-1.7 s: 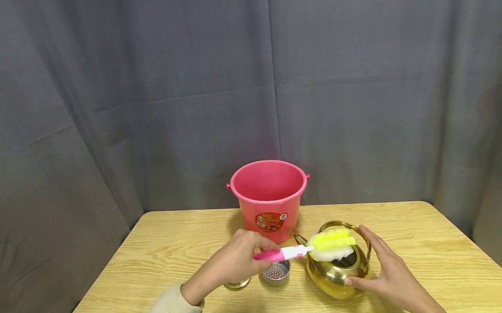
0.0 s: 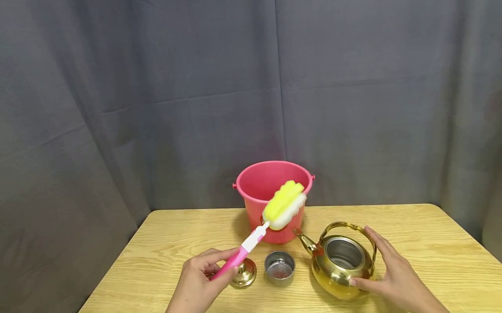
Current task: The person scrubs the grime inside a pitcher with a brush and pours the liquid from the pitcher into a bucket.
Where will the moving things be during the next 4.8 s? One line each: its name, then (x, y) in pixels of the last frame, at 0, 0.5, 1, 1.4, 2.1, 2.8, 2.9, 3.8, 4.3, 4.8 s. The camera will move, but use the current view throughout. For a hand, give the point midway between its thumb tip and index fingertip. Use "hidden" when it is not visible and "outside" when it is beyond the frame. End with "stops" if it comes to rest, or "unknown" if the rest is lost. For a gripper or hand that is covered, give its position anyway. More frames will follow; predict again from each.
pink-handled sponge brush: (255, 237) (220, 226) (201, 225) (197, 226) (195, 239) (197, 242) (197, 242) (199, 246) stops
left hand: (242, 254) (212, 242) (198, 238) (196, 237) (194, 246) (195, 250) (196, 250) (200, 254) (201, 255) (214, 236)

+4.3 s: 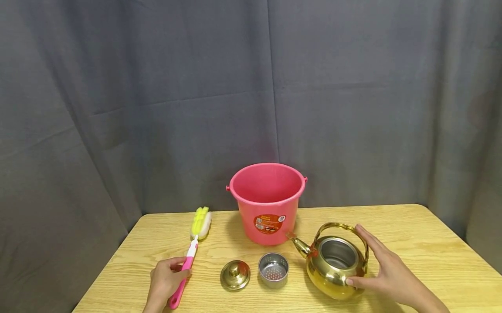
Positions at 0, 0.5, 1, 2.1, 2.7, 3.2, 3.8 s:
gold metal teapot pitcher: (336, 268) (336, 268) (336, 268) (339, 267) (340, 265) (341, 253) (322, 225)
left hand: (194, 259) (208, 239) (279, 230) (312, 226) (315, 225) (314, 214) (295, 189)
right hand: (346, 245) (347, 244) (362, 228) (360, 245) (356, 241) (361, 229) (342, 200)

